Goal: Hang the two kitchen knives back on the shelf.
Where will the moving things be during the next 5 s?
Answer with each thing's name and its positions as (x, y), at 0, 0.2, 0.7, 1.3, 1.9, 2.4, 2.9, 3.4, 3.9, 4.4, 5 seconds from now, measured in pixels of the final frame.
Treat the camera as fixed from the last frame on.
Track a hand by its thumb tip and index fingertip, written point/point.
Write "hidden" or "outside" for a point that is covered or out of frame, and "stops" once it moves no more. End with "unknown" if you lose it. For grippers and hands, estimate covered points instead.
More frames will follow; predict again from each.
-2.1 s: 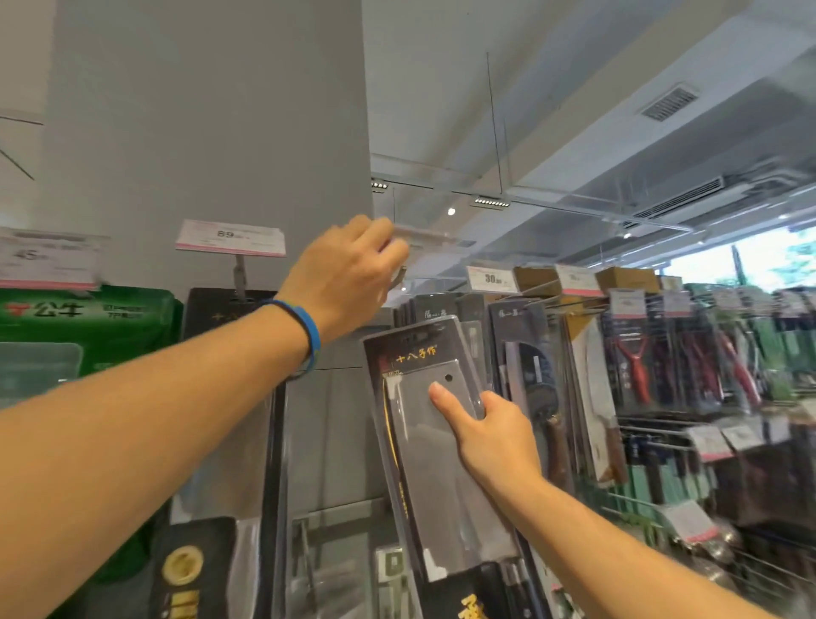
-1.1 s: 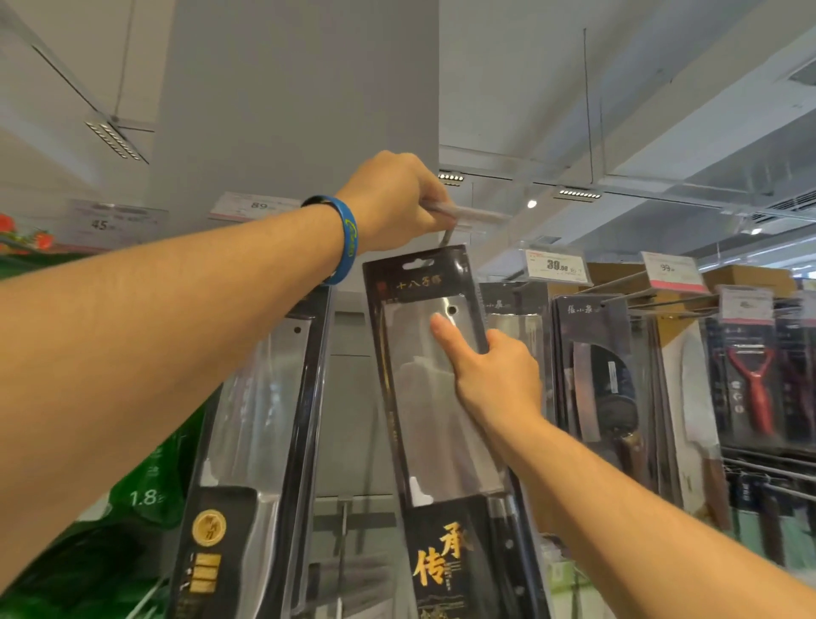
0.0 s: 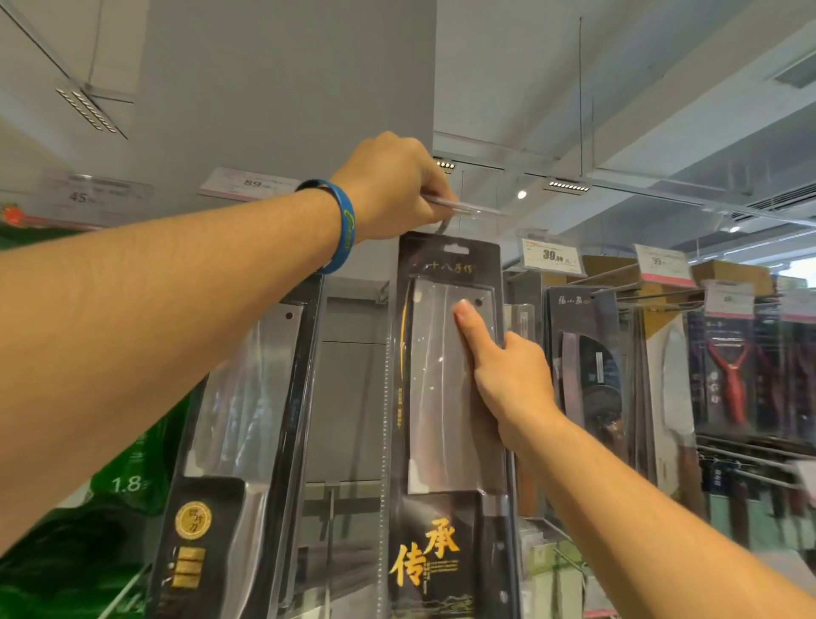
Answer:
black-handled cleaver in black blister pack: (450, 434) (452, 482) (449, 437) (440, 423) (437, 415) (459, 420) (465, 413) (444, 415) (405, 421) (400, 458) hidden
clear plastic price tag holder: (459, 206) (463, 204) (461, 200) (458, 188) (465, 196) (464, 202) (461, 186) (467, 197) (456, 231) hidden hidden
left hand: (450, 199)/(447, 206) (451, 197)/(448, 206) (456, 193)/(447, 199) (455, 187)/(438, 194) (449, 201)/(435, 201) (452, 199)/(445, 204) (457, 190)/(436, 201) (456, 187)/(432, 200) (441, 247)/(454, 224) outside unknown
right hand: (458, 305)/(468, 351) (439, 365)/(468, 412) (456, 319)/(483, 375) (453, 312)/(481, 365) (452, 297)/(466, 351) (471, 295)/(495, 353) (468, 281)/(472, 322) (440, 298)/(460, 336) (422, 324)/(430, 366) outside unknown

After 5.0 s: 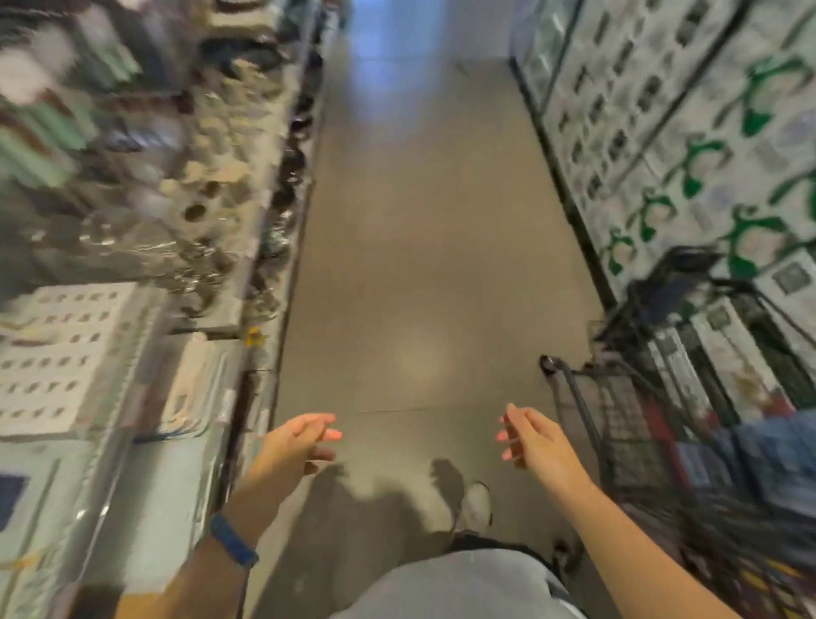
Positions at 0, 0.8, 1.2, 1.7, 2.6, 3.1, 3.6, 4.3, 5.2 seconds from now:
black-handled cleaver in black blister pack: hidden (694, 262) (704, 258) (746, 285) outside outside outside hidden hidden
black-handled cleaver in black blister pack: hidden (707, 274) (706, 271) (749, 298) outside outside outside hidden hidden
left hand: (331, 421)/(344, 421) (644, 304)/(637, 310) (694, 279)/(666, 277) (721, 301)/(704, 300) outside/(796, 269) outside outside unknown
right hand: (518, 409)/(507, 431) (698, 380)/(680, 385) (701, 341)/(685, 342) (722, 346)/(710, 359) outside outside outside unknown

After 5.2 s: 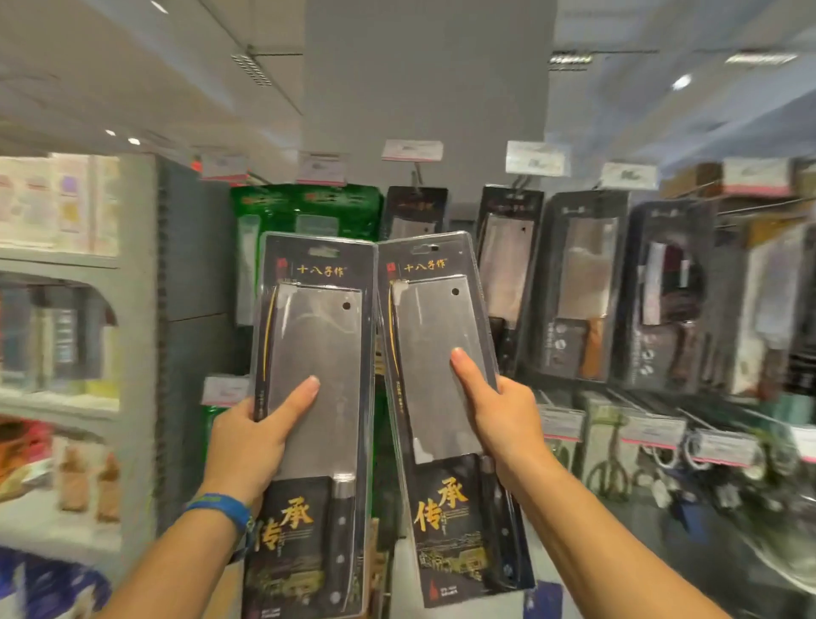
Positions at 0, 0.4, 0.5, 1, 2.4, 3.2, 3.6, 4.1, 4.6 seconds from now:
black-handled cleaver in black blister pack: (312, 428) (415, 382) (440, 369) (497, 316) (493, 308) (498, 303) (500, 292) (506, 289) (495, 290)
black-handled cleaver in black blister pack: (451, 416) (548, 391) (572, 375) (608, 300) (595, 254) (592, 250) (588, 245) (601, 246) (602, 246)
clear plastic price tag holder: (537, 160) (537, 160) (537, 160) (537, 160) (534, 126) (537, 118) (531, 125) (533, 136) (530, 137)
left hand: (317, 389)/(303, 393) (417, 343)/(406, 358) (441, 327)/(426, 344) (493, 281)/(475, 305) (498, 272)/(475, 297) (504, 270)/(476, 299) (511, 260)/(481, 290) (503, 250)/(489, 282) (497, 248)/(468, 282)
right hand: (458, 354)/(453, 384) (561, 329)/(559, 367) (581, 315)/(578, 355) (617, 246)/(624, 271) (607, 216)/(623, 262) (607, 218)/(621, 256) (603, 217)/(614, 255) (617, 215)/(625, 253) (615, 214)/(628, 246)

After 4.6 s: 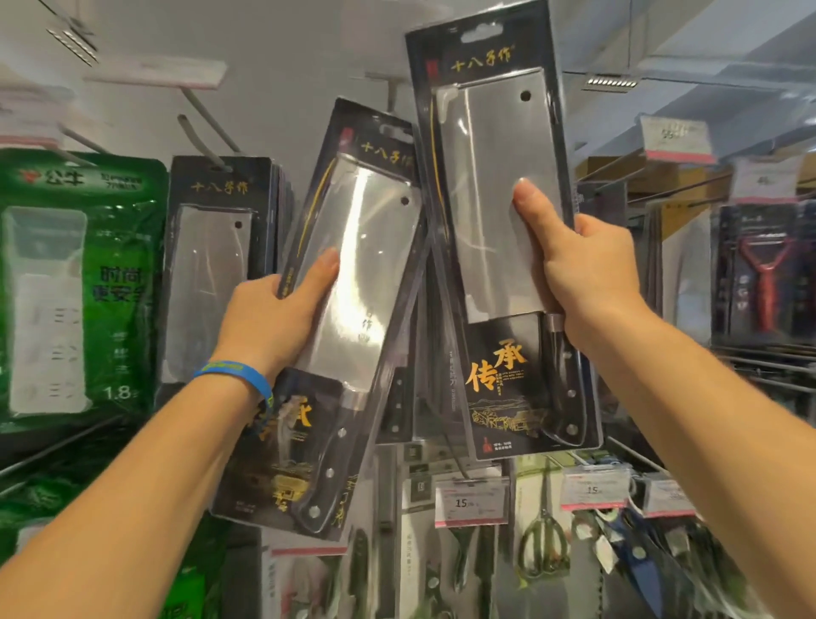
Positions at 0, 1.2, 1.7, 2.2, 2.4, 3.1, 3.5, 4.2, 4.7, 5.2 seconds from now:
black-handled cleaver in black blister pack: (334, 322) (311, 340) (319, 339) (359, 323) stops
black-handled cleaver in black blister pack: (505, 236) (527, 256) (517, 253) (491, 321) (481, 350) (417, 326) (417, 333) (439, 333) (396, 344) (433, 333)
clear plastic price tag holder: (380, 64) (393, 31) (385, 37) (392, 99) (393, 90) (410, 76) (401, 95) (408, 83) (406, 88) (413, 89)
left hand: (339, 247)/(309, 307) (332, 217)/(311, 279) (331, 238)/(289, 284) (364, 202)/(308, 147) (381, 72)/(372, 39) (396, 56)/(371, 68) (383, 69)/(379, 55) (375, 63)/(375, 73) (357, 74)/(371, 81) (361, 78)/(374, 80)
right hand: (519, 179)/(541, 234) (543, 174)/(570, 263) (525, 175)/(558, 260) (500, 241)/(539, 300) (484, 275)/(514, 336) (418, 260)/(461, 321) (416, 254)/(449, 324) (424, 233)/(464, 215) (394, 214)/(416, 275) (427, 190)/(437, 257)

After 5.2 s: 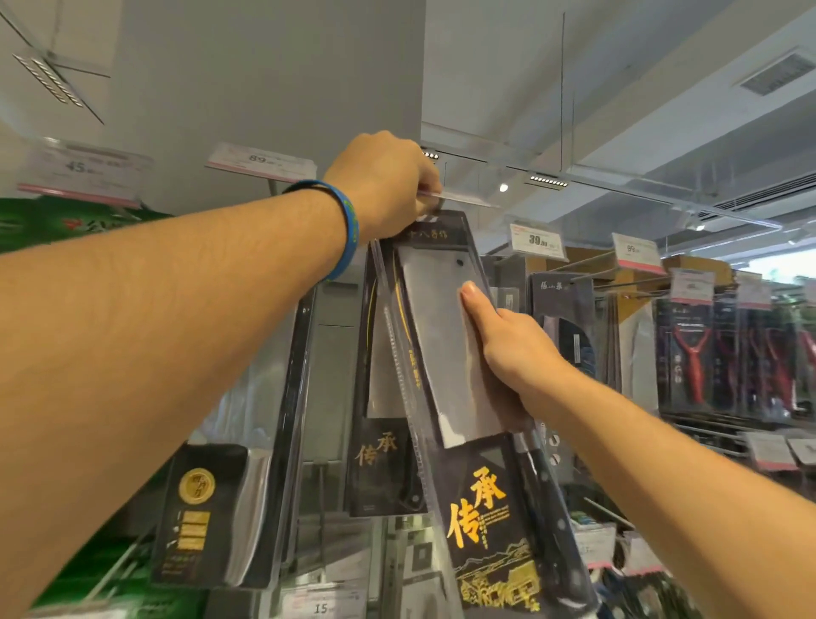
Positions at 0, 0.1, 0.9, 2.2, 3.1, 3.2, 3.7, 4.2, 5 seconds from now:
black-handled cleaver in black blister pack: (474, 402) (492, 403) (400, 395) (414, 377) stops
clear plastic price tag holder: (456, 198) (459, 200) (449, 211) (440, 201) stops
steel-handled cleaver in pack with gold seal: (242, 415) (242, 415) (242, 415) (263, 399) (260, 397) (264, 396) (252, 406) (256, 409) (246, 405)
left hand: (426, 189)/(430, 189) (431, 191)/(432, 191) (430, 206)/(439, 190) (271, 371)/(225, 366) (261, 374)/(213, 378) (260, 376)/(225, 380) (253, 368)/(225, 367) (225, 341)/(196, 357) (169, 354)/(187, 363)
right hand: (474, 280)/(471, 334) (481, 278)/(481, 335) (416, 314)/(423, 357) (272, 369)/(279, 360) (279, 360)/(291, 385) (287, 362)/(293, 387) (331, 355)/(318, 348) (299, 366)/(286, 364) (290, 376)/(289, 355)

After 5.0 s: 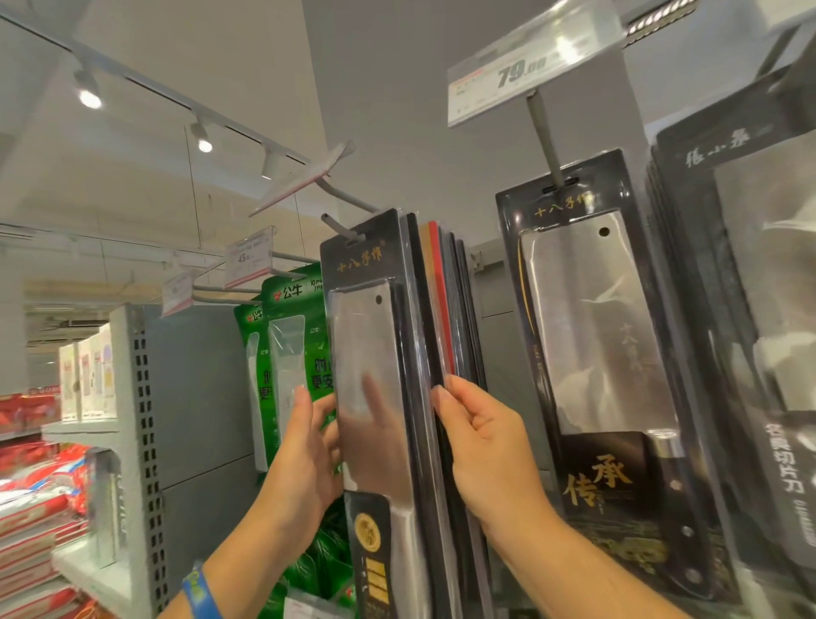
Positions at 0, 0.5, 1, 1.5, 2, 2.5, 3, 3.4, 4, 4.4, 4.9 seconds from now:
steel-handled cleaver in pack with gold seal: (386, 434) (388, 428) (383, 429) (369, 432) (380, 422) (379, 428) (381, 424) (382, 428) (375, 425) (378, 426) (391, 433)
left hand: (306, 392)/(353, 391) (291, 372)/(358, 387) (290, 365)/(369, 389) (420, 390)/(306, 292) (453, 390)/(336, 301) (449, 395)/(341, 306) (454, 395)/(344, 305) (451, 396)/(344, 305) (449, 398)/(337, 306) (449, 396)/(338, 309) (449, 419)/(342, 327)
right hand: (431, 393)/(429, 368) (452, 358)/(461, 352) (449, 360)/(432, 359) (467, 346)/(465, 339) (454, 345)/(459, 321) (444, 330)/(456, 323) (447, 324)/(444, 323) (468, 310)/(464, 310) (452, 313)/(449, 309) (459, 310)/(455, 307) (464, 327)/(476, 311)

